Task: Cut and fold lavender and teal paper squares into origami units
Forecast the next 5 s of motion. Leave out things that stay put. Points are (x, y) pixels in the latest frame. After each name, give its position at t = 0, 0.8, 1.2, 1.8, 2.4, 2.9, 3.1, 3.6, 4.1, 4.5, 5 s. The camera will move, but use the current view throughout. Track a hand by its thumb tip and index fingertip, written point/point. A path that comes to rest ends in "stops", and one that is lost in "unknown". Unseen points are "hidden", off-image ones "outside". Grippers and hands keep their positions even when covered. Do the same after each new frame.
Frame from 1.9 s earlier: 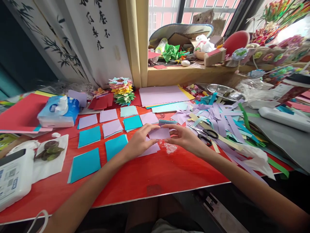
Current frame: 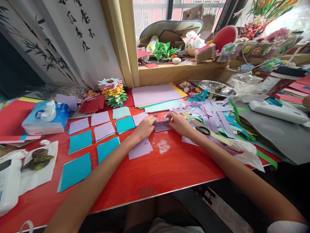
lavender paper square: (140, 149) (140, 149) (137, 146) (135, 134) (143, 134) (140, 140) (142, 140) (143, 141) (142, 145) (143, 145) (146, 136)
left hand: (153, 125)/(159, 125) (136, 145)/(135, 140) (134, 144)/(136, 139) (132, 130)/(130, 130) (141, 145)/(143, 140) (142, 135)/(142, 133) (143, 136)/(143, 133) (143, 136)/(143, 135) (143, 136)/(141, 139) (145, 139)/(144, 135) (145, 139)/(143, 133)
right hand: (168, 122)/(166, 119) (163, 126)/(162, 126) (149, 142)/(149, 144) (147, 131)/(141, 135) (149, 132)/(144, 135) (146, 137)/(145, 139) (147, 136)/(148, 142) (148, 136)/(148, 142) (147, 137)/(147, 142) (147, 135)/(148, 141) (153, 127)/(154, 133)

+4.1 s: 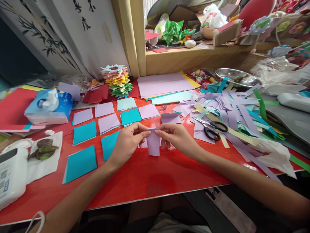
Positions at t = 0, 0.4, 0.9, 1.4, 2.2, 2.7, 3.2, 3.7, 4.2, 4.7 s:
lavender paper square: (154, 142) (154, 142) (158, 131) (176, 123) (172, 118) stops
lavender paper square: (144, 144) (144, 144) (144, 144) (144, 144) (149, 139) (150, 130) (156, 130) (158, 129) (158, 130) (155, 139)
left hand: (151, 131)/(149, 134) (154, 133)/(152, 129) (154, 134)/(151, 127) (142, 125)/(141, 122) (148, 139)/(144, 131) (143, 123)/(141, 121) (147, 132)/(150, 130) (149, 138)/(160, 122) (149, 139)/(160, 129) (154, 134)/(156, 125)
right hand: (156, 131)/(156, 137) (157, 129)/(156, 136) (164, 120)/(164, 127) (184, 122)/(194, 127) (180, 120)/(189, 124) (158, 133)/(159, 126) (163, 123)/(161, 127) (163, 124)/(155, 124) (165, 121)/(158, 125) (160, 128)/(155, 134)

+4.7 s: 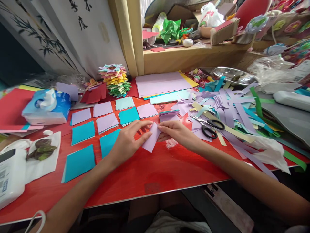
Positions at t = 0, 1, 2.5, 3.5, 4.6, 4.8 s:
lavender paper square: (152, 137) (150, 139) (152, 131) (150, 140) (149, 130) (148, 130)
left hand: (151, 133)/(153, 124) (152, 132)/(152, 129) (148, 129)/(152, 127) (153, 131)/(151, 137) (146, 126)/(146, 130) (146, 126)/(146, 130)
right hand: (157, 126)/(153, 132) (156, 129)/(152, 134) (158, 126)/(156, 128) (155, 131)/(154, 137) (197, 120)/(197, 121) (213, 131)/(212, 127)

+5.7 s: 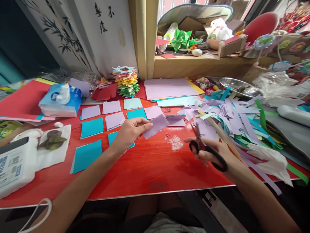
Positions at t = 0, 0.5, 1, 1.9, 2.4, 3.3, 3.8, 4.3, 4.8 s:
black-handled scissors: (203, 148) (183, 145) (181, 144) (180, 145) (180, 144) (181, 145) (194, 141) (216, 136) (234, 131)
lavender paper square: (156, 126) (159, 131) (159, 131) (160, 134) (161, 134) (162, 138) (162, 137) (162, 134) (164, 139)
left hand: (154, 125)/(152, 128) (158, 128)/(155, 134) (157, 129)/(156, 133) (159, 131)/(157, 137) (159, 131)/(157, 138) (161, 136)/(159, 141) (159, 132)/(158, 139) (155, 130)/(157, 130) (158, 133)/(160, 134)
right hand: (195, 152)/(185, 142) (176, 151)/(170, 143) (174, 149)/(172, 146) (171, 147)/(173, 150) (172, 146)/(176, 152) (172, 149)/(177, 154) (185, 141)/(185, 142) unknown

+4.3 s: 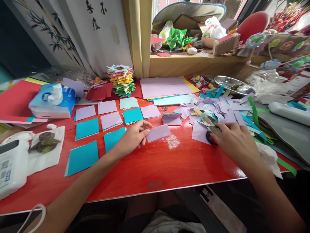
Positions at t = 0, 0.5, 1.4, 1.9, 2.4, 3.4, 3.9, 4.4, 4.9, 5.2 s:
black-handled scissors: (207, 135) (224, 131) stops
lavender paper square: (158, 133) (160, 138) (175, 119) hidden hidden hidden hidden hidden hidden hidden
stack of folded lavender and teal papers: (172, 118) (172, 118) (172, 118) (176, 114) (172, 116) (156, 116) (158, 119) (162, 122) (154, 123) (156, 125)
left hand: (151, 130)/(153, 129) (154, 132)/(156, 133) (166, 113)/(166, 114) (175, 116)/(173, 116) (171, 114)/(166, 118) (154, 122)/(153, 121) (158, 125)/(155, 114) (161, 125)/(160, 115) (154, 121)/(152, 123) (155, 125)/(158, 113)

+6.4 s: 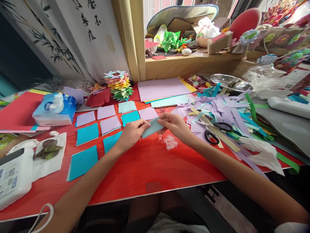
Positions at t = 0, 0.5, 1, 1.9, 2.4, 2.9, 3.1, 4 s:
stack of folded lavender and teal papers: (153, 127) (155, 122) (150, 123) (151, 126) (150, 122) (151, 121) (152, 120) (155, 118)
left hand: (151, 124)/(149, 131) (151, 129)/(152, 116) (149, 125)/(150, 118) (151, 126)/(150, 123) (148, 123)/(146, 122) (146, 122)/(141, 124) (145, 121)/(142, 122) (146, 123)/(145, 113)
right hand: (157, 121)/(157, 123) (162, 112)/(158, 117) (158, 125)/(154, 118) (154, 127)/(155, 129) (156, 122)/(153, 125) (158, 119)/(158, 125) (159, 118)/(158, 124) (163, 114)/(157, 119)

